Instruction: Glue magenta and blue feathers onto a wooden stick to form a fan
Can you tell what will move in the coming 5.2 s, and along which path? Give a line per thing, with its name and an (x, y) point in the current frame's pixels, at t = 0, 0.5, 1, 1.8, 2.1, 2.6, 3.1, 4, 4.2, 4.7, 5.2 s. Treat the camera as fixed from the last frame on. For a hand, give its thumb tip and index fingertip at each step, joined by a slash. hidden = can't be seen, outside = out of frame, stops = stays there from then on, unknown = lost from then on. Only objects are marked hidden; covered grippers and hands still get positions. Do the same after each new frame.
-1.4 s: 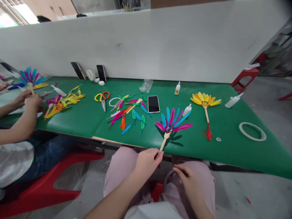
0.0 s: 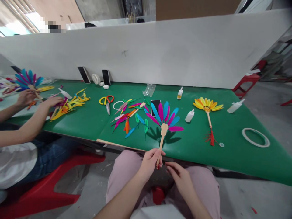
magenta and blue feather fan on a wooden stick: (165, 127) (164, 132) (163, 136) stops
left hand: (161, 150)/(164, 155) (159, 151)/(160, 151) (163, 156)/(159, 144) (162, 134)/(163, 133) (162, 133)/(163, 133) (162, 133)/(163, 133) (160, 141)/(161, 137) (153, 129)/(152, 126) (154, 128)/(152, 126) stops
right hand: (169, 167)/(165, 164) (167, 147)/(165, 145) (171, 140)/(168, 139) (166, 133)/(163, 131) (166, 133)/(163, 132) (166, 133)/(164, 132) (171, 137)/(166, 133) (165, 138)/(162, 135) stops

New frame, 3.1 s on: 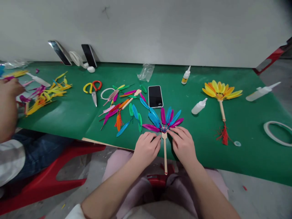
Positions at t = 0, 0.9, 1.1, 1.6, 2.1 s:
left hand: (159, 141)/(161, 136) (151, 125)/(150, 121) (152, 124)/(150, 121) (153, 123)/(149, 122) (151, 121)/(150, 122)
right hand: (173, 136)/(167, 131) (166, 137)/(162, 133) stops

